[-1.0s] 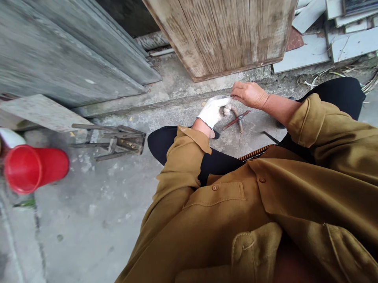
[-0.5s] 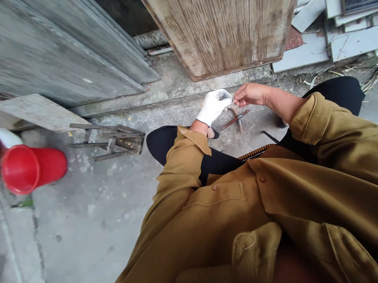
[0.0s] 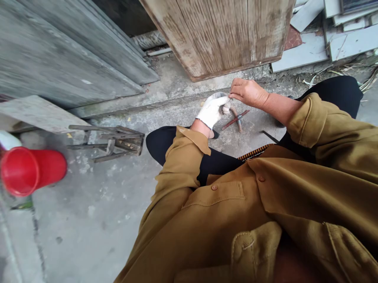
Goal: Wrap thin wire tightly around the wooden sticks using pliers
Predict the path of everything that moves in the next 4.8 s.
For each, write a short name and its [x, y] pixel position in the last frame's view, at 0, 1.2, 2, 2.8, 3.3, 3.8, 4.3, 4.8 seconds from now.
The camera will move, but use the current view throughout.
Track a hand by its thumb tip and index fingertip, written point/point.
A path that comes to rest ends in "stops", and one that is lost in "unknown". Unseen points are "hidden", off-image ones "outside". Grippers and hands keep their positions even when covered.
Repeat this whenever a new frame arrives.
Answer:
left hand: [232, 98]/[226, 99] [231, 93]/[226, 94] [231, 93]/[227, 94] [231, 91]/[226, 94] [234, 94]/[228, 96] [230, 90]/[225, 94] stops
right hand: [228, 95]/[231, 98] [230, 99]/[233, 96] [228, 95]/[233, 92] [230, 95]/[232, 95] [226, 93]/[235, 93] [232, 92]/[231, 90] [232, 89]/[230, 92] [231, 95]/[234, 94]

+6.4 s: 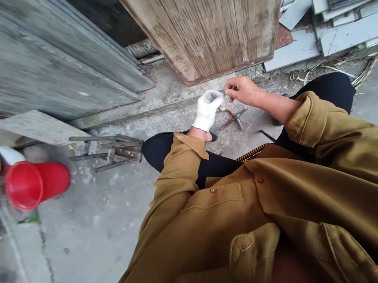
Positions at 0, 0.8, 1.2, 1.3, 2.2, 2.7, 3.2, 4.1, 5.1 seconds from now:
thin metal wire: [223, 91] [230, 101] [230, 104] [230, 104] [230, 110] [229, 113] [229, 108] [232, 110] [233, 112]
left hand: [225, 96]/[220, 98] [228, 109]/[228, 105] [226, 108]/[227, 106] [226, 107]/[228, 105] [232, 114]/[231, 114] [228, 112]/[225, 112] [226, 105]/[227, 110] [233, 111]/[228, 110] [233, 114]/[232, 114]
right hand: [222, 95]/[227, 95] [230, 105]/[234, 105] [230, 109]/[234, 109] [231, 109]/[233, 110] [235, 108]/[240, 113] [230, 113]/[231, 114] [235, 110]/[234, 113] [237, 110]/[237, 113] [237, 111]/[236, 115]

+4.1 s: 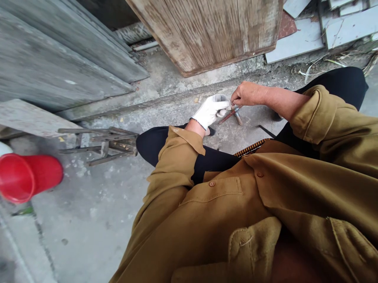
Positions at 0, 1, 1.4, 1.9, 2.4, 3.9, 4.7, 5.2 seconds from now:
thin metal wire: [231, 104] [232, 105] [230, 99] [230, 96] [227, 99] [232, 106] stops
left hand: [232, 104]/[227, 103] [232, 108]/[231, 107] [227, 103]/[228, 104] [228, 99]/[228, 97] [228, 97]/[229, 105] [229, 107]/[228, 108] [233, 107]/[231, 109] [230, 111]/[232, 108]

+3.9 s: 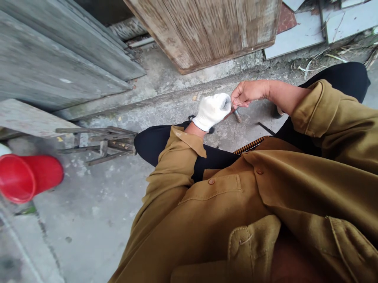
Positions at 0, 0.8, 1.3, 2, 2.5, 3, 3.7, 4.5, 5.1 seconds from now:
right hand: [233, 104]/[233, 110] [235, 108]/[235, 110] [236, 108]/[235, 112] [236, 100]/[239, 105] [235, 101]/[237, 104] [231, 100]/[232, 102] [232, 101]/[234, 105] [232, 104]/[232, 105] [234, 101]/[235, 103]

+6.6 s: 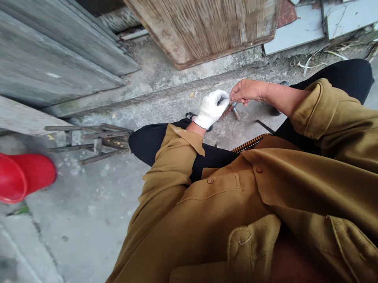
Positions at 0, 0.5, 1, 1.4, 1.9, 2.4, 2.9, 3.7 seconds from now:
thin metal wire: [230, 99] [227, 101] [229, 101] [231, 102] [228, 94] [225, 93] [223, 92] [219, 86]
left hand: [226, 101]/[226, 99] [228, 103]/[226, 106] [233, 104]/[228, 104] [229, 107]/[228, 106] [223, 101]/[224, 100] [216, 98]/[218, 98] [219, 99]/[220, 99] [219, 96]/[216, 96]
right hand: [231, 102]/[234, 102] [233, 101]/[232, 102] [233, 100]/[233, 102] [230, 107]/[235, 104] [224, 95]/[230, 100] [229, 93]/[228, 93] [227, 93]/[230, 97] [226, 85]/[225, 88]

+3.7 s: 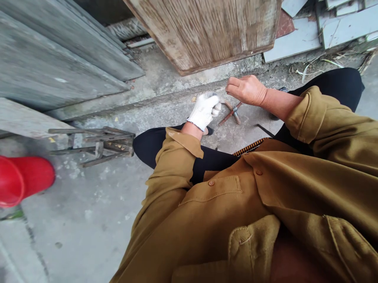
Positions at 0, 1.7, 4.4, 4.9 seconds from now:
thin metal wire: [221, 92] [194, 91] [200, 100] hidden
curved wooden stick handle: [232, 111] [232, 111] [249, 94] [253, 54]
red-handled pliers: [230, 115] [227, 125] [227, 114] [227, 114]
left hand: [221, 101]/[218, 101] [195, 88]/[196, 94] [205, 110]/[205, 110] [210, 102]/[206, 102]
right hand: [228, 91]/[227, 93] [234, 126]/[234, 126] [252, 106]/[254, 104] [253, 81]/[255, 77]

